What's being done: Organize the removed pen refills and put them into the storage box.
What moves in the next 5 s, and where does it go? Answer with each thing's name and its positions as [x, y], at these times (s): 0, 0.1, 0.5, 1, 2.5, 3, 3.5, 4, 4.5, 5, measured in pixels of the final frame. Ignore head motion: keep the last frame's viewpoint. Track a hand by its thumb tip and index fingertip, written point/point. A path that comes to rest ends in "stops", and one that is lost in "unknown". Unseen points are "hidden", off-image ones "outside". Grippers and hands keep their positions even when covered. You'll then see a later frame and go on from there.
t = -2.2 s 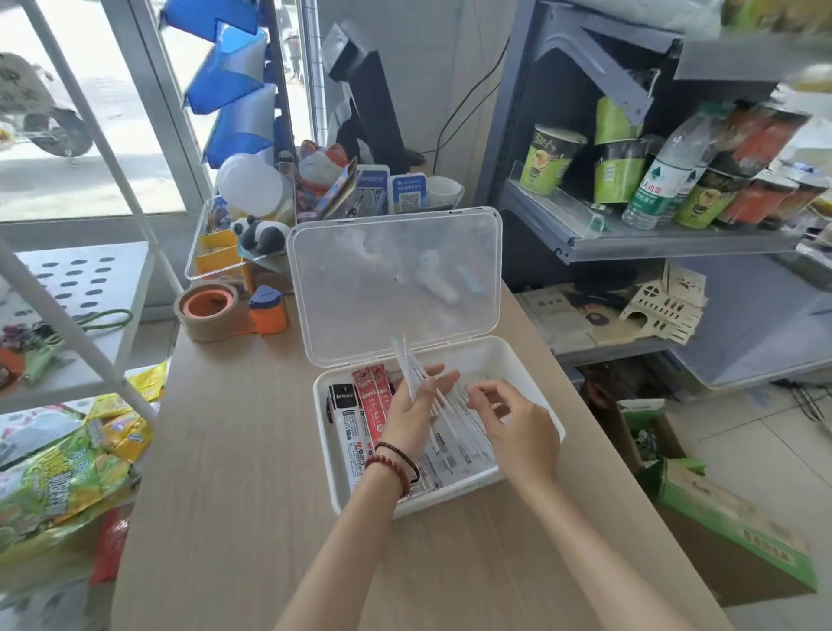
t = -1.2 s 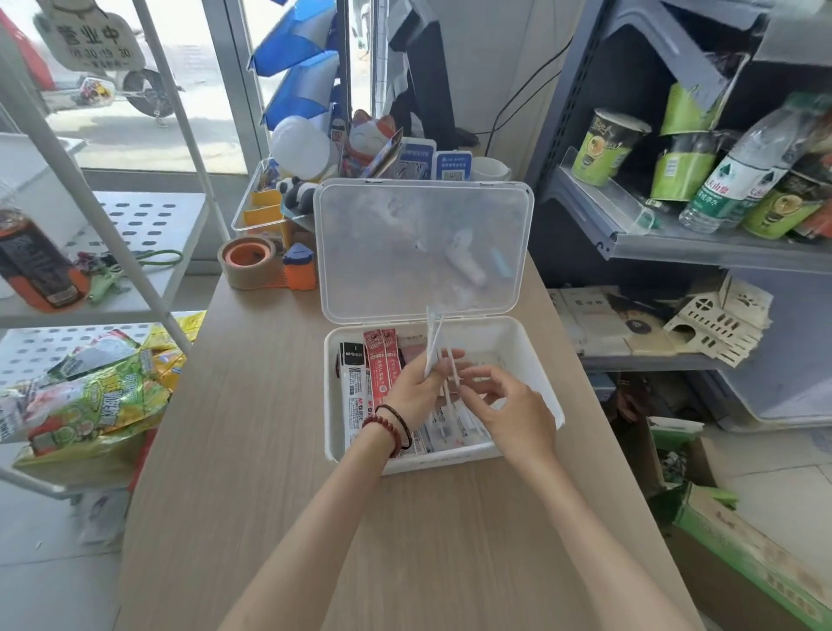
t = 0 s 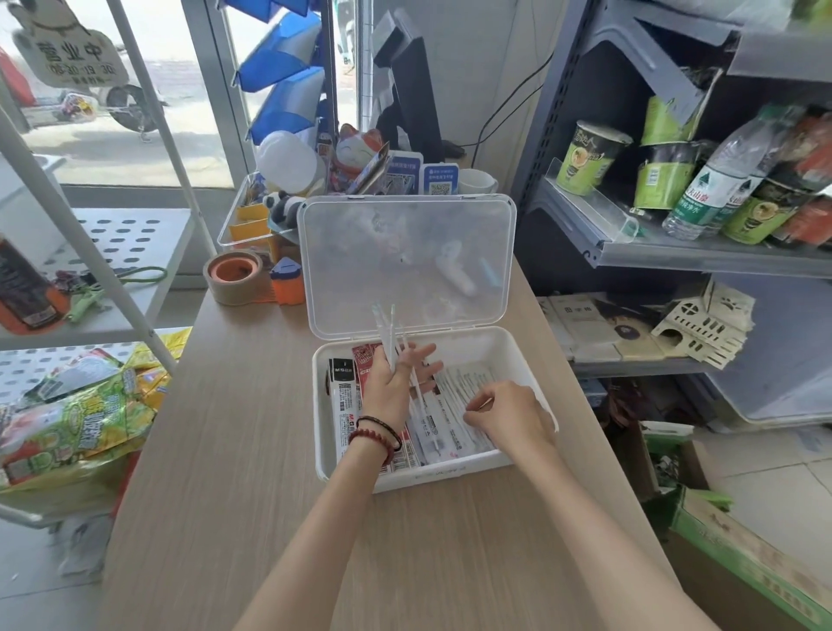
bundle of white pen refills: [391, 349] [391, 349] [409, 350] [407, 349] [430, 366] [418, 356] [406, 352] stops
left hand: [408, 346]/[412, 347] [409, 348]/[415, 348] [427, 351]/[433, 354] [426, 349]/[427, 353] [447, 369]/[458, 376] [431, 366]/[447, 359] [424, 351]/[434, 343] [417, 350]/[427, 349] [421, 351]/[429, 345] [427, 354]/[432, 352]
right hand: [470, 411]/[471, 410] [470, 412]/[472, 411] [457, 377]/[463, 390] [456, 382]/[462, 383] [444, 394]/[457, 393] [461, 389]/[466, 395] [468, 393]/[473, 381] [462, 418]/[470, 398] [453, 393]/[466, 385] [455, 377]/[465, 382]

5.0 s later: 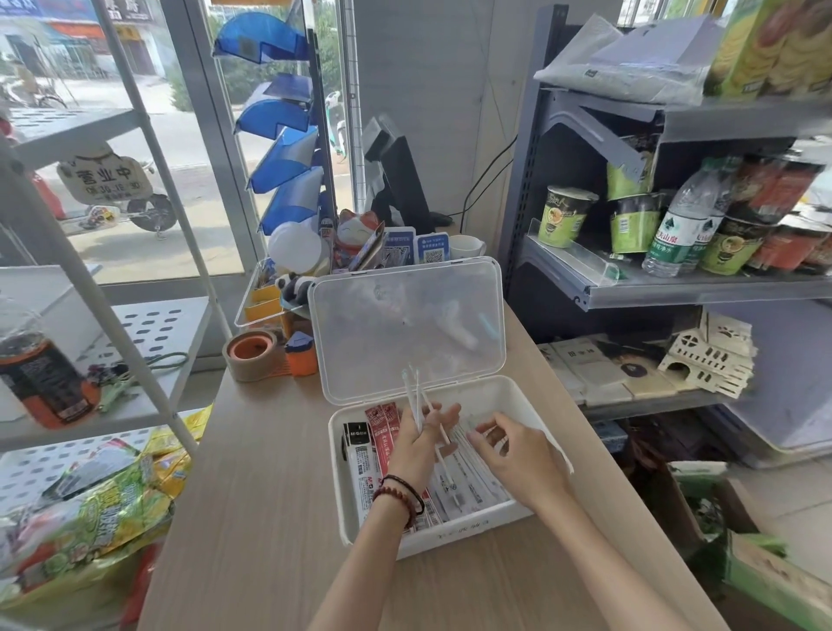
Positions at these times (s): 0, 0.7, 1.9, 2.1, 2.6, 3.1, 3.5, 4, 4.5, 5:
bundle of white pen refills: [417, 407] [430, 415] [435, 419] [443, 427] [434, 420] [422, 411] [431, 411] [423, 413] [431, 414] [431, 417]
left hand: [436, 408]/[441, 407] [446, 415]/[452, 419] [442, 416]/[456, 422] [452, 425]/[462, 425] [456, 415]/[457, 415] [437, 409]/[448, 410] [446, 410]/[455, 403] [435, 412]/[447, 413] [443, 415]/[454, 414] [449, 412]/[454, 416]
right hand: [466, 429]/[476, 433] [462, 434]/[472, 443] [490, 463]/[487, 450] [483, 454]/[487, 444] [458, 440]/[465, 435] [482, 432]/[480, 430] [505, 452]/[497, 445] [490, 443]/[487, 444] [457, 446]/[463, 441] [471, 432]/[475, 432]

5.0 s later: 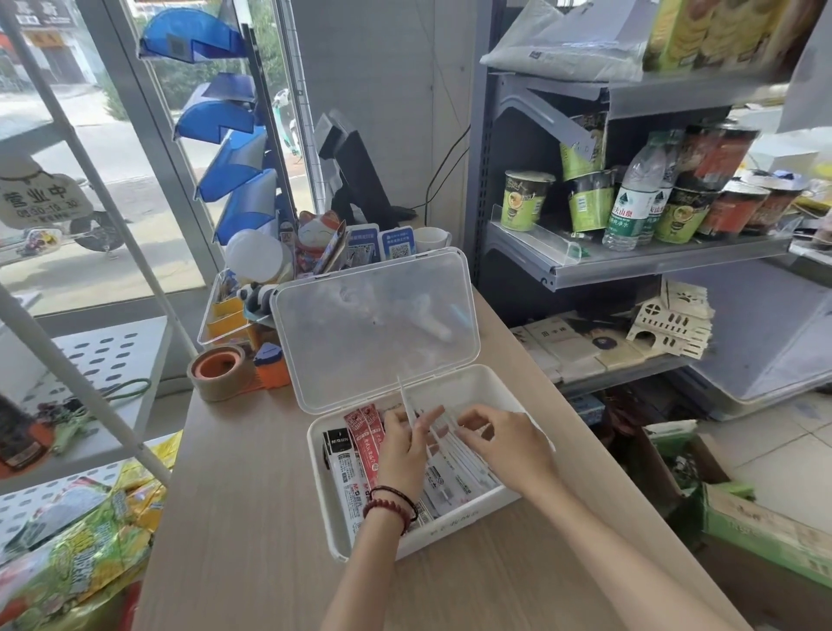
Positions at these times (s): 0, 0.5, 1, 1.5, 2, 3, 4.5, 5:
left hand: [428, 408]/[434, 411] [422, 417]/[432, 412] [418, 412]/[424, 412] [422, 411]/[428, 408] [411, 406]/[423, 409] [431, 412]/[434, 416] stops
right hand: [452, 425]/[457, 423] [469, 440]/[470, 434] [446, 419]/[455, 426] [449, 441]/[454, 430] [473, 435]/[471, 431] [438, 433]/[454, 432] [462, 427]/[453, 405] [475, 452]/[474, 444]

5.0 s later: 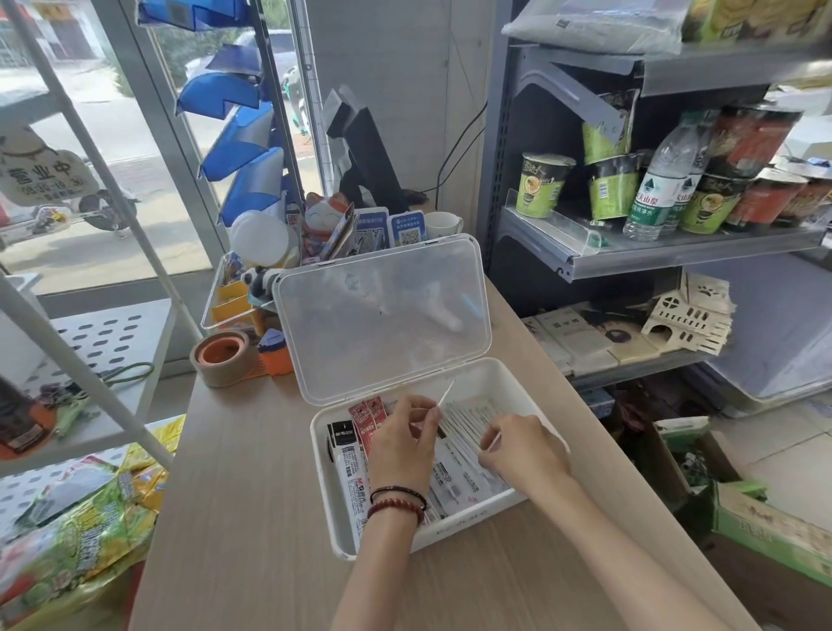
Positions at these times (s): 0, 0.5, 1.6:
white pen refill: [439, 402] [460, 410] hidden
left hand: [439, 407]/[436, 405] [460, 420]/[455, 415] [439, 447]/[444, 437]
right hand: [484, 449]/[483, 441] [468, 404]/[472, 420] [472, 423]/[478, 425]

